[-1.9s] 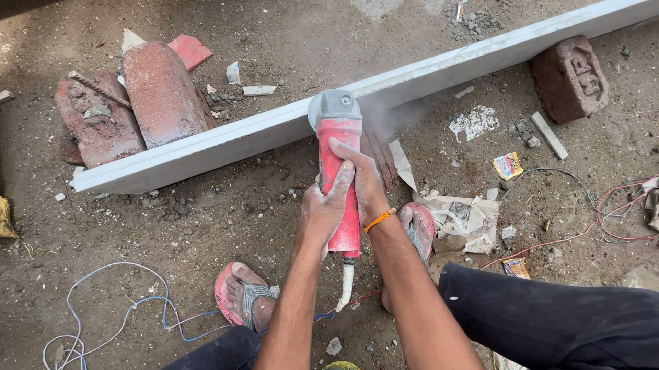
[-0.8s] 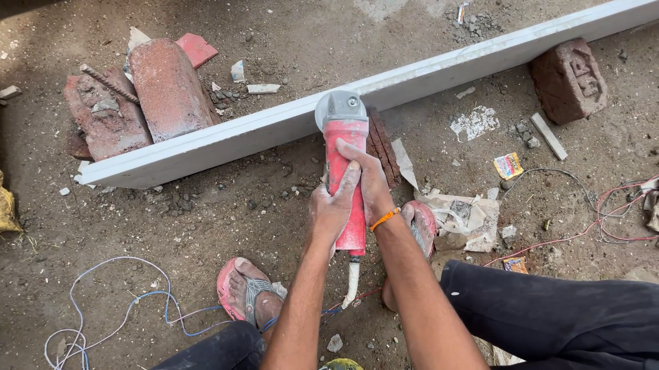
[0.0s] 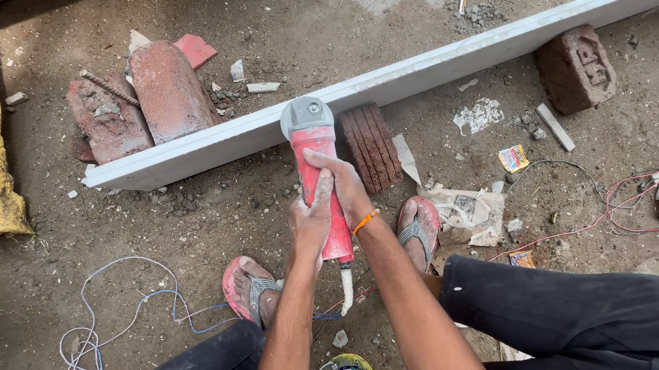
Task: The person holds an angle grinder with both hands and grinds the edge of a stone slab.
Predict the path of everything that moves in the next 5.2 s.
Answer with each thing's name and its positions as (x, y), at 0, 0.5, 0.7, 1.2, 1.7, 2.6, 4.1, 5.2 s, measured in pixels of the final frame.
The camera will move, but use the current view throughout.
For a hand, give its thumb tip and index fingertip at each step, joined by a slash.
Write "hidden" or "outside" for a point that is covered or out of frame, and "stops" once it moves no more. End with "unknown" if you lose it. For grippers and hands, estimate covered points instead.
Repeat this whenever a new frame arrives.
red angle grinder: (320, 178) (314, 179) (325, 182) (216, 212) (273, 192) (195, 219) (157, 241) (95, 253)
left hand: (329, 178)/(332, 195) (320, 183)/(326, 195) (329, 183)/(332, 192) (220, 216)/(236, 211) (275, 196)/(275, 197) (196, 222)/(212, 214) (157, 243)/(179, 235) (88, 253)/(129, 246)
right hand: (314, 155)/(311, 164) (303, 161)/(301, 169) (312, 164)/(308, 172) (197, 201)/(201, 210) (255, 172)/(253, 182) (175, 201)/(179, 213) (134, 221)/(139, 234) (56, 239)/(77, 252)

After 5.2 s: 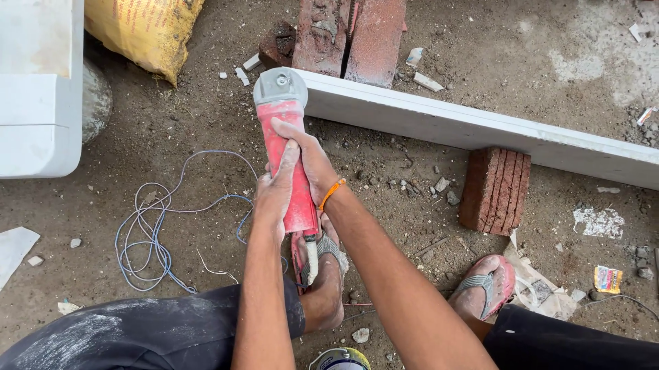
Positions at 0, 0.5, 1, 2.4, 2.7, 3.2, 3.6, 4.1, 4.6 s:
red angle grinder: (289, 152) (381, 174) (399, 175) (450, 196) (500, 208) (493, 207) (512, 213) (519, 215) (512, 212)
left hand: (293, 150)/(303, 161) (394, 176)/(377, 179) (410, 176)/(394, 178) (462, 199)/(445, 203) (514, 212)/(486, 212) (501, 209)/(480, 212) (522, 229)/(502, 220) (531, 229)/(508, 226) (525, 222)/(499, 220)
right hand: (282, 124)/(277, 143) (389, 146)/(372, 154) (408, 150)/(390, 161) (461, 173)/(442, 182) (520, 183)/(493, 188) (515, 181)/(486, 187) (537, 190)/(507, 192) (546, 191)/(513, 194) (538, 186)/(506, 193)

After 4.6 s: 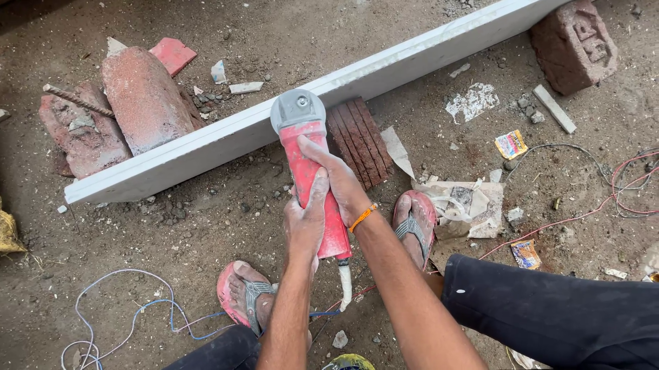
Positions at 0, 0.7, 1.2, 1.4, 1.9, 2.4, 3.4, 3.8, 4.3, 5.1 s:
red angle grinder: (314, 173) (320, 173) (316, 174) (330, 171) (333, 167) (331, 168) (343, 162) (347, 161) (334, 166) (341, 167)
left hand: (323, 177)/(323, 179) (332, 176)/(332, 182) (326, 179)/(330, 190) (337, 173)/(337, 181) (343, 170)/(340, 174) (341, 171)/(341, 181) (354, 166)/(349, 175) (358, 164)/(352, 166) (343, 171)/(345, 179) (345, 179)/(345, 172)
right hand: (308, 142)/(299, 160) (316, 138)/(306, 157) (310, 142)/(301, 159) (323, 139)/(313, 156) (329, 134)/(317, 154) (326, 135)/(316, 153) (340, 128)/(327, 147) (347, 126)/(332, 142) (330, 134)/(318, 152) (335, 134)/(322, 150)

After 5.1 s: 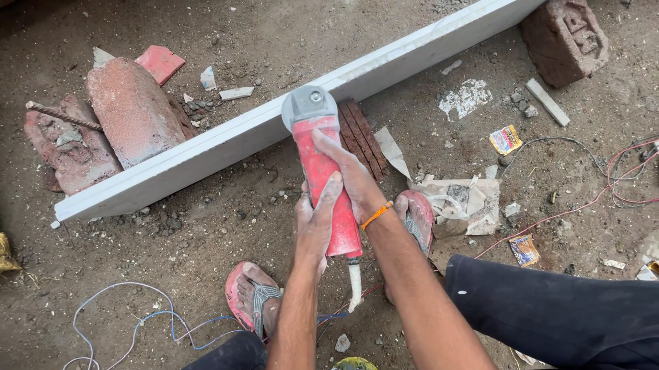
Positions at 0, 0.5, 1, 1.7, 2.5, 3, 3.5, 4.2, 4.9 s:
red angle grinder: (326, 170) (322, 169) (331, 165) (287, 186) (288, 185) (283, 185) (278, 186) (323, 168) (343, 161)
left hand: (331, 181)/(332, 174) (329, 175)/(330, 170) (337, 171)/(341, 174) (290, 195)/(295, 189) (298, 192)/(303, 191) (290, 192)/(298, 192) (288, 197)/(297, 195) (334, 176)/(336, 178) (351, 169)/(349, 171)
right hand: (318, 136)/(307, 152) (317, 133)/(307, 151) (326, 129)/(315, 147) (271, 158)/(267, 178) (279, 151)/(272, 169) (272, 153)/(266, 170) (266, 158)/(261, 177) (316, 135)/(307, 153) (340, 126)/(327, 142)

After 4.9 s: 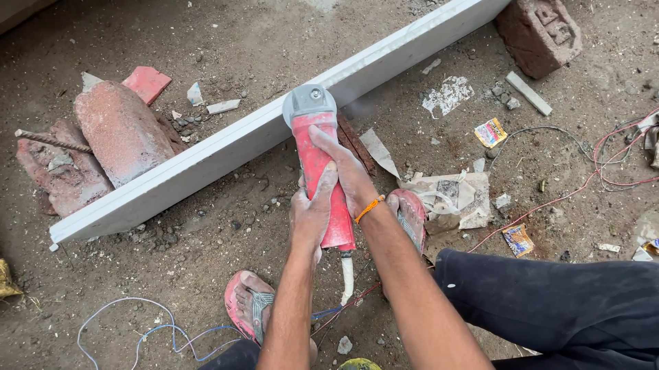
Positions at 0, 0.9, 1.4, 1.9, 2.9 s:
red angle grinder: (322, 165) (331, 160) (338, 159) (328, 164) (269, 194)
left hand: (330, 173)/(331, 176) (338, 166)/(340, 171) (345, 163)/(343, 166) (336, 170)/(335, 173) (278, 200)/(289, 201)
right hand: (316, 132)/(306, 148) (325, 125)/(313, 140) (334, 123)/(323, 138) (323, 129)/(312, 145) (252, 165)/(251, 184)

